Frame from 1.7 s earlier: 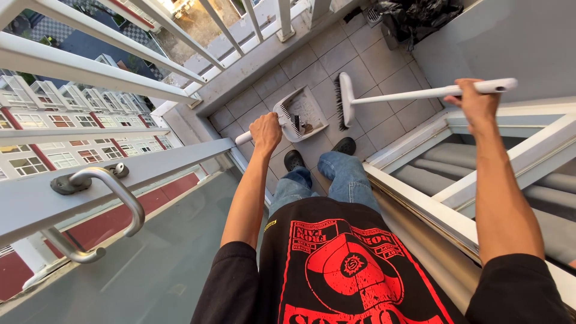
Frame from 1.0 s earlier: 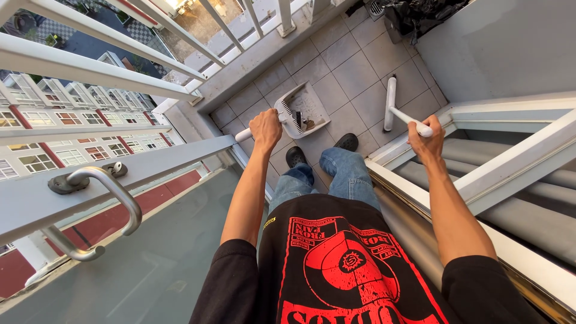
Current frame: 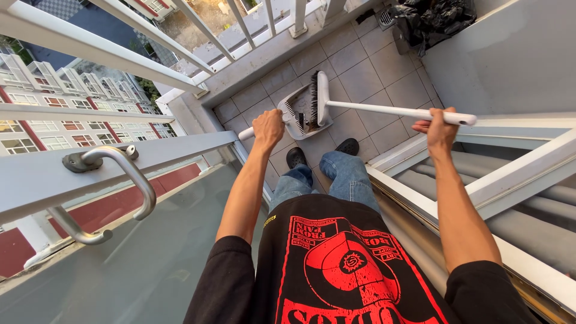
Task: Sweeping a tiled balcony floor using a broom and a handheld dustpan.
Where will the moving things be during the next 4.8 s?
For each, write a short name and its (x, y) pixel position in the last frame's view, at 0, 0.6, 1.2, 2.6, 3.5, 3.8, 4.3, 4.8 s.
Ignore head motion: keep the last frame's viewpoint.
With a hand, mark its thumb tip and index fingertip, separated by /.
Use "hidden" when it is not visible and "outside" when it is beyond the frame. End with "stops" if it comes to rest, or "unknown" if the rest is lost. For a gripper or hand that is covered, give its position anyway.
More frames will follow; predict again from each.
white broom: (373, 108) (416, 133) (365, 138) (409, 148) (335, 121) (355, 120) (408, 134) (366, 135)
white long-handled dustpan: (297, 113) (293, 126) (298, 125) (292, 126) (286, 127) (288, 127) (292, 127) (293, 127)
left hand: (279, 122)/(281, 117) (268, 123)/(271, 124) (264, 124)/(268, 126) stops
right hand: (433, 107)/(433, 113) (440, 138)/(446, 143) (369, 149)/(378, 154) (426, 156)/(434, 164) (363, 128)/(367, 133) (400, 119)/(403, 125) (449, 136)/(451, 143) (381, 139)/(388, 146)

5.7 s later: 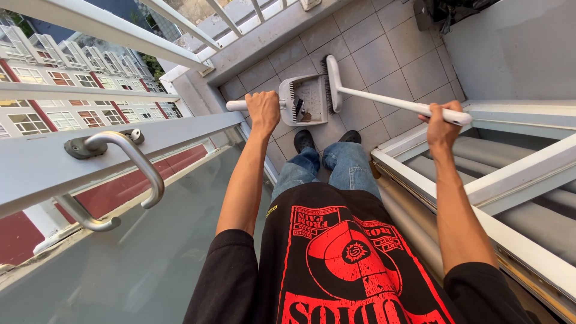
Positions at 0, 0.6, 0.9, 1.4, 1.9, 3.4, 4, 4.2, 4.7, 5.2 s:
white broom: (381, 99) (400, 111) (374, 112) (368, 103) (412, 102) (413, 103) (384, 114) (370, 111) (361, 105) (410, 103)
right hand: (434, 103)/(438, 109) (419, 117)/(425, 122) (394, 118)/(400, 125) (421, 107)/(423, 113) (461, 100)/(464, 106) (466, 100)/(469, 107) (398, 123)/(405, 128) (383, 122)/(391, 127) (400, 111)/(402, 117) (462, 102)/(464, 108)

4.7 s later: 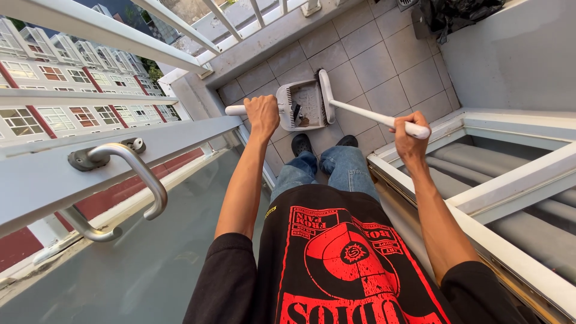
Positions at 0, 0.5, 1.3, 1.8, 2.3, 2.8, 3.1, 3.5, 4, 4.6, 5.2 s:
white broom: (359, 111) (408, 109) (362, 115) (400, 113) (391, 115) (355, 115) (399, 108) (413, 105) (357, 117) (414, 107) (398, 112)
right hand: (398, 117)/(400, 122) (459, 109)/(460, 114) (382, 127)/(389, 133) (462, 113)/(462, 121) (423, 120)/(425, 126) (402, 120)/(403, 124) (474, 106)/(476, 112) (425, 115)/(432, 116) (383, 124)/(385, 124) (481, 102)/(481, 108) (407, 118)/(412, 119)

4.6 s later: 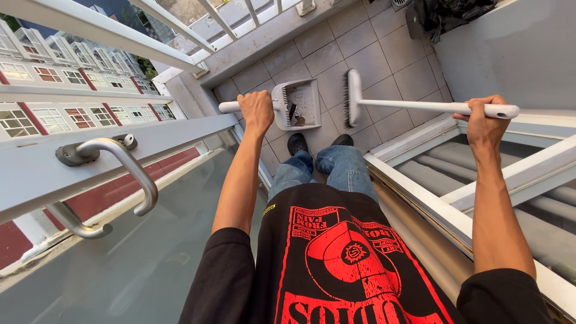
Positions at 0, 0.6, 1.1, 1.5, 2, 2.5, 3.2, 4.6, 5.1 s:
white broom: (409, 104) (393, 110) (357, 106) (364, 111) (363, 107) (421, 63) outside outside (444, 8)
white long-handled dustpan: (289, 105) (292, 104) (294, 102) (298, 101) (297, 98) (317, 84) (356, 17) (369, 10) (368, 11)
left hand: (262, 105)/(266, 104) (261, 104)/(265, 104) (261, 107)/(266, 105) (261, 105)/(266, 103) (262, 101)/(267, 101) (292, 81)/(293, 79) (334, 31)/(334, 32) (337, 21)/(339, 17) (336, 17)/(339, 17)
right hand: (474, 99)/(474, 105) (402, 116)/(407, 117) (397, 108)/(396, 111) (398, 119)/(397, 118) (393, 116)/(394, 115) (474, 52)/(472, 52) (458, 32)/(465, 26) (482, 11)/(489, 6) (476, 17)/(478, 15)

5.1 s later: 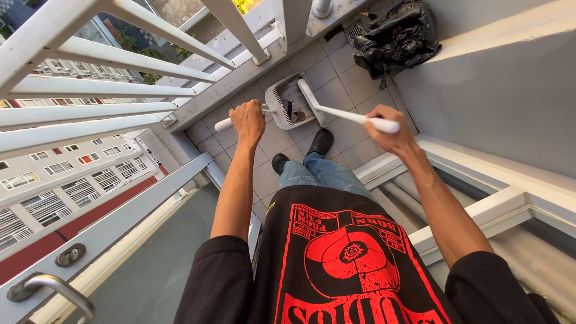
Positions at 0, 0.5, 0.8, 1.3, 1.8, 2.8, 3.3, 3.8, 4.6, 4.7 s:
white broom: (340, 113) (377, 98) (383, 93) (341, 115) (370, 99) (335, 117) (336, 120) (331, 122) (367, 110) (366, 113)
white long-handled dustpan: (285, 103) (287, 102) (288, 103) (286, 102) (284, 103) (283, 104) (282, 104) (277, 107) (278, 114) (275, 117)
left hand: (257, 111)/(259, 110) (257, 111)/(259, 110) (258, 111)/(260, 110) (257, 109)/(260, 109) (255, 109)/(259, 108) (255, 108)/(258, 108) (253, 109)/(257, 110) (252, 112)/(256, 113) (253, 127)/(253, 124) (251, 130)/(252, 125)
right hand: (366, 122)/(369, 119) (422, 96)/(425, 96) (398, 107)/(404, 105) (359, 132)/(365, 129) (418, 88)/(421, 91) (362, 121)/(366, 122) (357, 129)/(363, 127) (349, 135)/(357, 132) (395, 115)/(402, 117) (382, 124)/(392, 127)

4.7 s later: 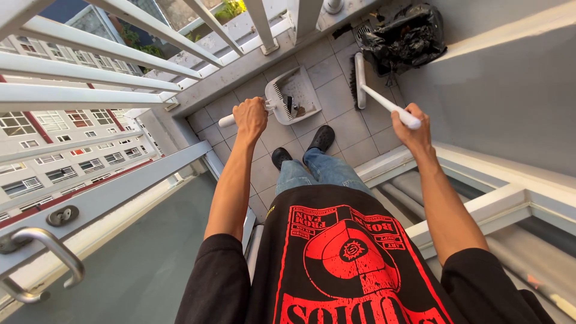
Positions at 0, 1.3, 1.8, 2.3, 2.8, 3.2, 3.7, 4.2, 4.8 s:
white broom: (379, 99) (311, 144) (365, 121) (350, 121) (324, 130) (353, 116) (333, 117) (309, 134) (306, 134)
white long-handled dustpan: (287, 98) (256, 136) (268, 121) (276, 119) (268, 119) stops
left hand: (263, 109)/(263, 106) (232, 140)/(232, 136) (245, 125)/(245, 125) (248, 123)/(250, 122) (246, 119)/(249, 119) stops
right hand: (394, 110)/(403, 114) (339, 150)/(338, 144) (379, 128)/(383, 126) (352, 147)/(361, 139) (352, 134)/(356, 133) (387, 105)/(391, 110) (335, 148)/(341, 139) (335, 145)/(339, 141) (323, 145)/(324, 140)

